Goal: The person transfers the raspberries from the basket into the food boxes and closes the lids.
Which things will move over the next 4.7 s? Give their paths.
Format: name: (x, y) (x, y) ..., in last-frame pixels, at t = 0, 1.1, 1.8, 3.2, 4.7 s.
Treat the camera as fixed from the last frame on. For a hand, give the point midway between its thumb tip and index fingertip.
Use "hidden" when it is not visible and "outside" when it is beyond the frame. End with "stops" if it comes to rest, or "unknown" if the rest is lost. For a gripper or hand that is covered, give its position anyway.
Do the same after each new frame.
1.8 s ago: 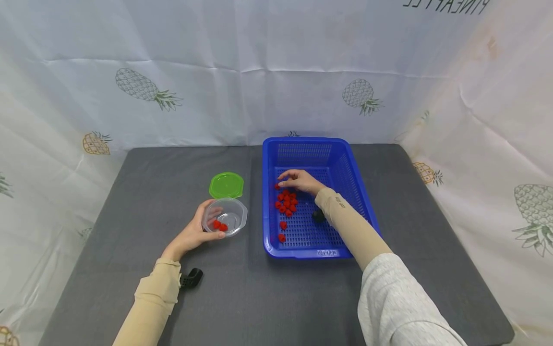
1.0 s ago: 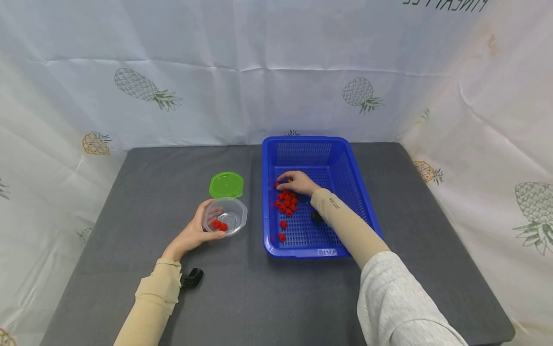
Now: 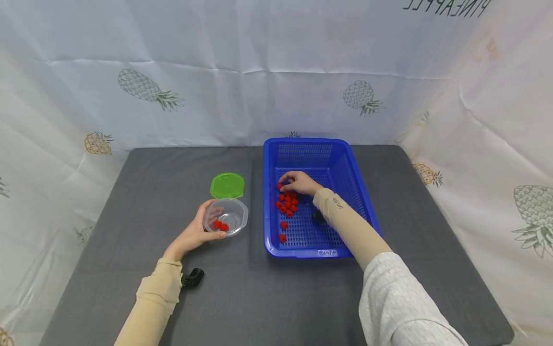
red raspberry: (280, 185) (282, 174) (280, 169) (252, 174) (206, 193)
right hand: (279, 187) (283, 174) (282, 170) (251, 174) (204, 194)

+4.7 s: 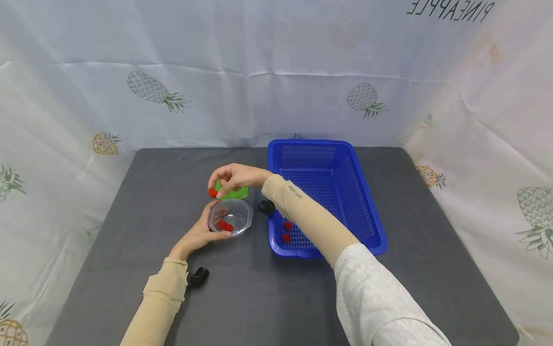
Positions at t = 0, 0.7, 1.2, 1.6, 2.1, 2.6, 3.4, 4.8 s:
red raspberry: (213, 192) (225, 207) (227, 209) (236, 214) stops
right hand: (211, 193) (223, 208) (224, 208) (224, 208) (221, 206) (218, 198) (240, 182) (290, 179)

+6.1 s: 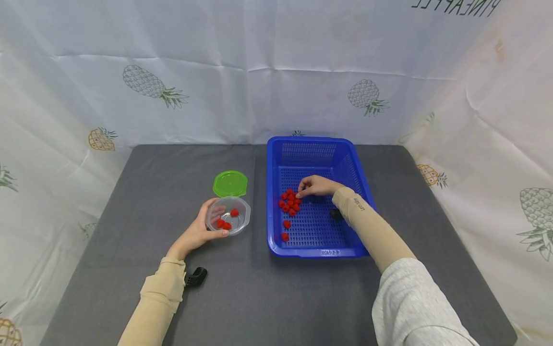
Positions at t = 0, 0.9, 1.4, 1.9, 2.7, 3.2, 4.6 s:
red raspberry: (296, 196) (295, 195) (295, 191) (293, 184) (282, 178) (271, 177) (222, 194)
right hand: (298, 196) (298, 195) (296, 191) (293, 184) (283, 178) (271, 177) (221, 194)

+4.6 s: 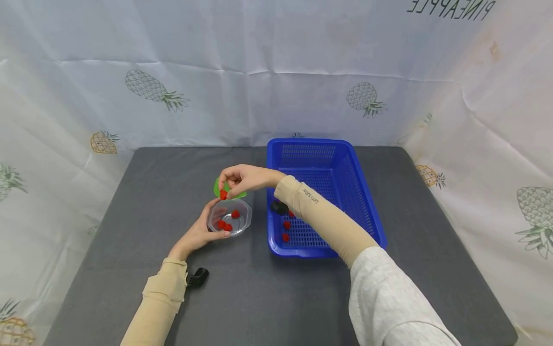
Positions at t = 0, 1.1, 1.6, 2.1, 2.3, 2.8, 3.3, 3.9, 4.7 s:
red raspberry: (223, 194) (221, 209) (239, 223) stops
right hand: (222, 195) (219, 209) (222, 210) (216, 203) (214, 199) (232, 187) (260, 178) (281, 179) (289, 188)

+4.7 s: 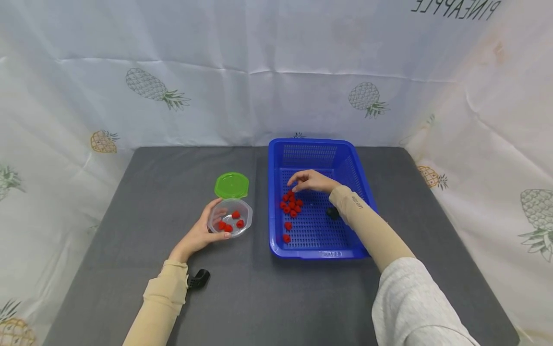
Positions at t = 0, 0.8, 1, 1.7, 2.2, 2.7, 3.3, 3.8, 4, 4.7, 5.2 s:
red raspberry: (291, 194) (291, 194) (292, 193) (292, 192) (292, 188) (290, 184) (294, 177) (290, 174) (285, 175) (267, 178) (251, 179)
right hand: (290, 188) (291, 196) (291, 195) (292, 195) (291, 190) (289, 187) (294, 180) (289, 177) (284, 178) (266, 180) (249, 182)

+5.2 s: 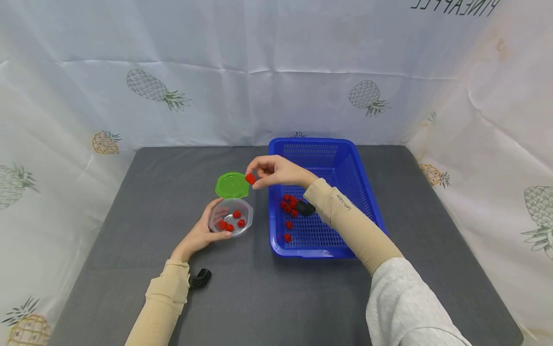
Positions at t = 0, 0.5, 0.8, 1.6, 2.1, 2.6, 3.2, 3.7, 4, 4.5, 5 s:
red raspberry: (251, 179) (233, 183) (224, 184) (215, 200) (218, 208) (224, 208) (224, 211) (224, 217) stops
right hand: (249, 182) (232, 187) (222, 188) (214, 204) (218, 210) (224, 210) (223, 214) (223, 214) (222, 214) (218, 211) (219, 205)

